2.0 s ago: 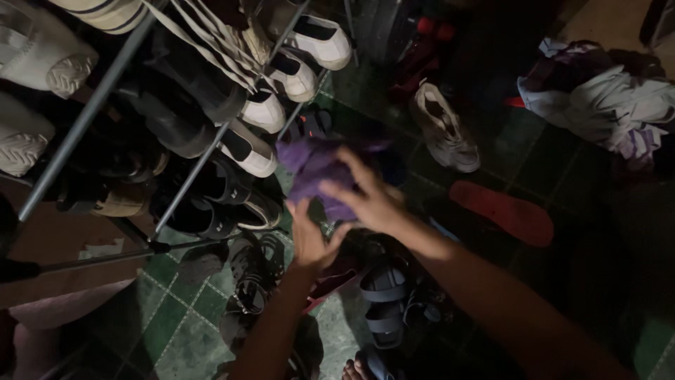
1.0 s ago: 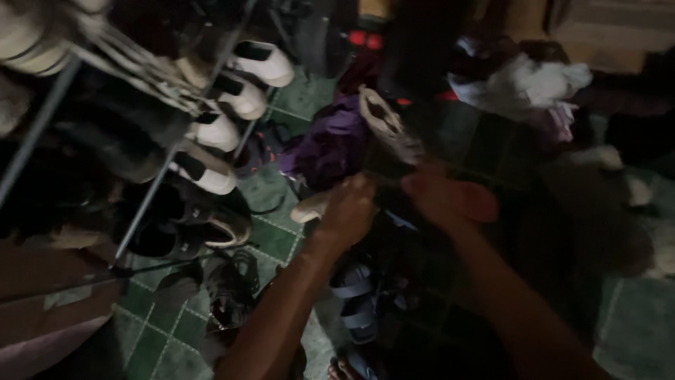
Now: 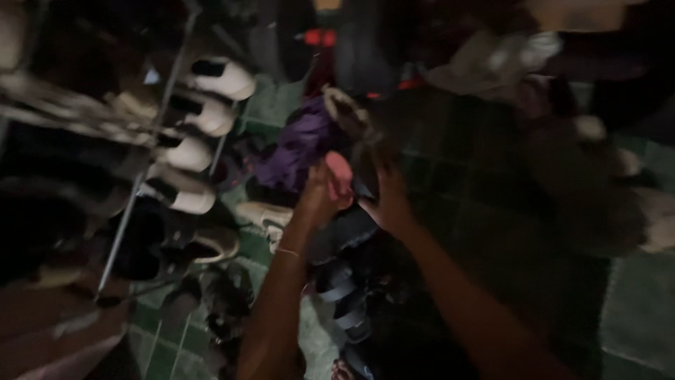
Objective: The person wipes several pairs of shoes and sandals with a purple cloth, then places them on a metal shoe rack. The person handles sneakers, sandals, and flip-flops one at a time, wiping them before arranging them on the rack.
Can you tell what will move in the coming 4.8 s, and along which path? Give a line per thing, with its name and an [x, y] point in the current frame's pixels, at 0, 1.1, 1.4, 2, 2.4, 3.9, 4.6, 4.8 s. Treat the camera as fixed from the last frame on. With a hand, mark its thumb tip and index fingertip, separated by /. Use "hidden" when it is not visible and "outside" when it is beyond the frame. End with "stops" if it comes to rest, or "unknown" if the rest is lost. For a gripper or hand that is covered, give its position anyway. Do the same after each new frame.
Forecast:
red flip-flop: [337, 177] [237, 263] stops
black strap sandal with grey sole: [367, 169] [268, 232] [241, 233] stops
pair of dark slippers: [361, 361] [361, 361] [358, 375] [331, 333] [230, 268] [213, 214] [112, 63] [110, 45]
navy sandal with orange trim: hidden [282, 289] [249, 298] stops
left hand: [349, 189]/[335, 159] [216, 307]/[212, 297] [335, 367]/[340, 362] [327, 359]/[304, 321] [233, 316]/[197, 290] [192, 239]/[185, 209] [119, 100]/[108, 82] [114, 100]/[101, 84]
right hand: [362, 204]/[380, 154] [270, 252]/[259, 245] [364, 371]/[351, 371] [336, 335]/[336, 335] [244, 277]/[243, 273] [214, 241]/[230, 203] [107, 51]/[88, 6] [94, 29]/outside

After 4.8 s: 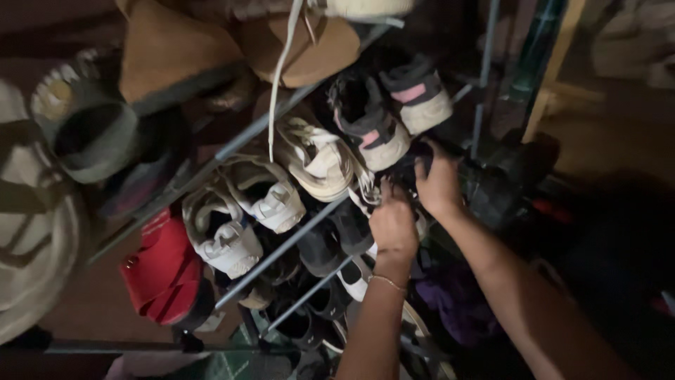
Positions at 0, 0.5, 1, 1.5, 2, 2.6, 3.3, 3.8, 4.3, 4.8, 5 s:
pair of dark slippers: [413, 169] [416, 168] [419, 169] [434, 172] hidden hidden hidden hidden hidden hidden hidden
pair of khaki slides: outside outside outside outside outside outside outside outside outside [351, 292] [246, 184]
left hand: [396, 206]/[392, 192] [411, 208]/[391, 188] [414, 210]/[395, 176] outside/[402, 349] outside outside outside outside outside outside outside
right hand: [417, 159]/[425, 136] [417, 164]/[435, 147] [406, 169]/[423, 145] [442, 218]/[462, 191] outside outside outside outside outside outside outside/[321, 298]

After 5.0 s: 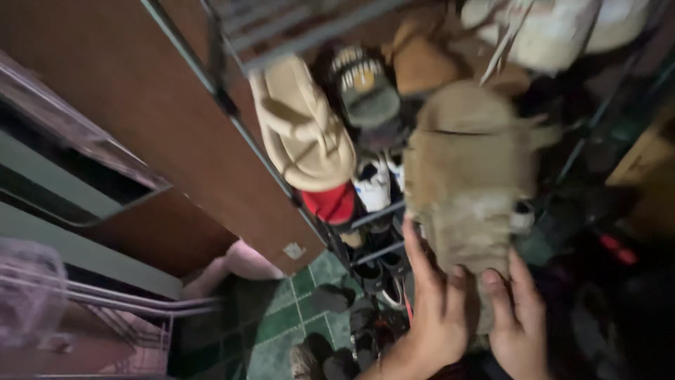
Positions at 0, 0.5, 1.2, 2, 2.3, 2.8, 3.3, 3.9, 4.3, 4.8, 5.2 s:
pair of khaki slides: [469, 190] [565, 80] outside [477, 1] stops
green Jordan slide: [364, 90] [364, 90] [364, 90] [364, 90] [364, 90] [364, 90] [356, 58] [372, 125] outside outside outside
left hand: [458, 270]/[409, 222] [589, 149]/[516, 101] [533, 51]/[483, 19] [479, 147]/[474, 133] [393, 157]/[379, 131] [345, 87]/[344, 53] [351, 118]/[353, 102] [274, 168]/[281, 154] [158, 23]/[168, 4] outside [302, 70]/[282, 59]
right hand: [488, 273]/[494, 243] [629, 161]/[616, 116] [509, 3]/outside [542, 46]/[536, 49] [423, 103]/[420, 78] [413, 123]/[361, 53] [359, 114]/[349, 56] [399, 187]/[339, 85] [299, 49]/outside [208, 20]/outside outside

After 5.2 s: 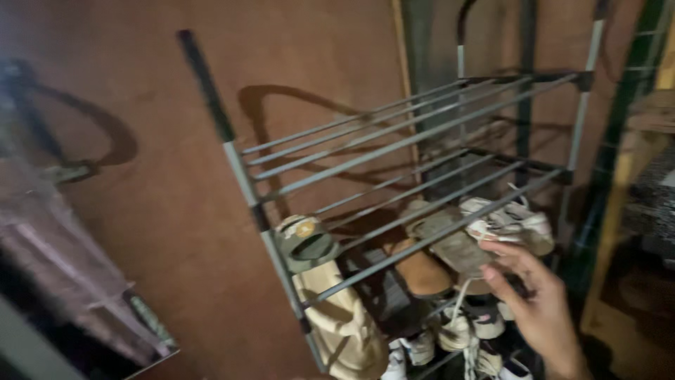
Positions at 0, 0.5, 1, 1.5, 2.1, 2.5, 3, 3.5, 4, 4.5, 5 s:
pair of khaki slides: [448, 241] [462, 263] [525, 312] [422, 268] [368, 253] stops
brown flip-flops: [475, 285] [475, 285] [475, 285] [475, 285] [475, 285] [475, 285] [480, 287] [465, 295] [468, 253] [505, 279] [571, 344]
left hand: [370, 336]/[351, 322] [485, 317]/[468, 297] [524, 354]/[483, 315] [440, 336]/[396, 292] [449, 360]/[398, 316] [491, 364]/[457, 326] [471, 301]/[470, 291] [442, 269]/[423, 255] [537, 264]/[505, 230] [611, 342]/[607, 292] outside
right hand: [471, 272]/[474, 235] [506, 304]/[482, 281] outside/[564, 361] [501, 338]/[474, 321] [421, 299]/[418, 258] [501, 336]/[492, 295] [496, 342]/[494, 309] [497, 332]/[493, 304] [516, 332]/[518, 322] outside/[601, 354] outside/[609, 347]

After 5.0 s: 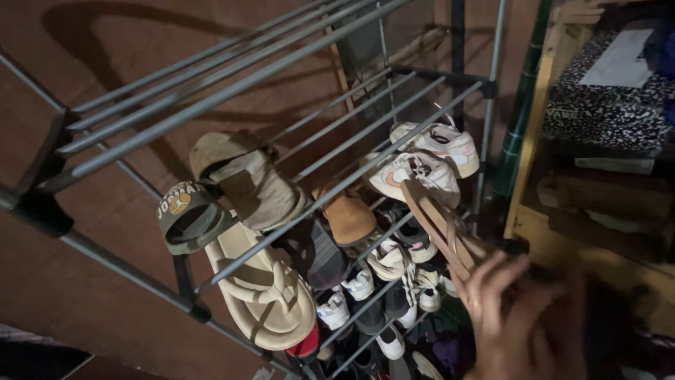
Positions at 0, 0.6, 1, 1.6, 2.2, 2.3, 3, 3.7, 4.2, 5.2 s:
brown flip-flops: [454, 237] [302, 150] [242, 163] [235, 177] [235, 177] [235, 177] [235, 177] hidden hidden hidden
left hand: [561, 302]/[554, 291] [278, 171]/[276, 116] [210, 192]/[195, 135] [251, 333]/[254, 308] [277, 314]/[263, 277] [277, 317]/[270, 281] [356, 364]/[341, 342] outside outside outside
right hand: [472, 278]/[483, 234] [322, 180]/[294, 137] [275, 209]/[217, 149] [324, 243]/[325, 205] [296, 274]/[300, 240] [299, 273]/[299, 248] [362, 327]/[361, 303] outside outside outside

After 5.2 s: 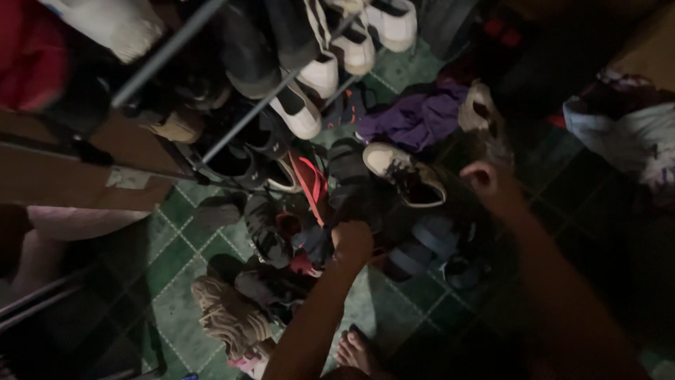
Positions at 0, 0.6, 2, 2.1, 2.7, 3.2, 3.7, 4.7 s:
purple cloth: [413, 119] [413, 119] [318, 151] [321, 147] [378, 136] [322, 159] [375, 171] [373, 195]
black strap sandal with grey sole: [351, 185] [356, 189] [326, 189] [318, 189] [286, 181] [332, 213] [327, 203] [324, 174]
left hand: [367, 242]/[359, 235] [359, 219]/[329, 202] [322, 183]/[310, 173] [314, 183]/[302, 172] [286, 199]/[280, 199] [324, 212]/[307, 212] [318, 208]/[310, 203] [339, 194]/[325, 178]
right hand: [464, 180]/[464, 177] [449, 255]/[427, 231] [314, 164]/[294, 136] [318, 176]/[302, 149] [390, 169]/[395, 165] [326, 163]/[309, 143] [366, 179]/[342, 156] [370, 200]/[365, 193]

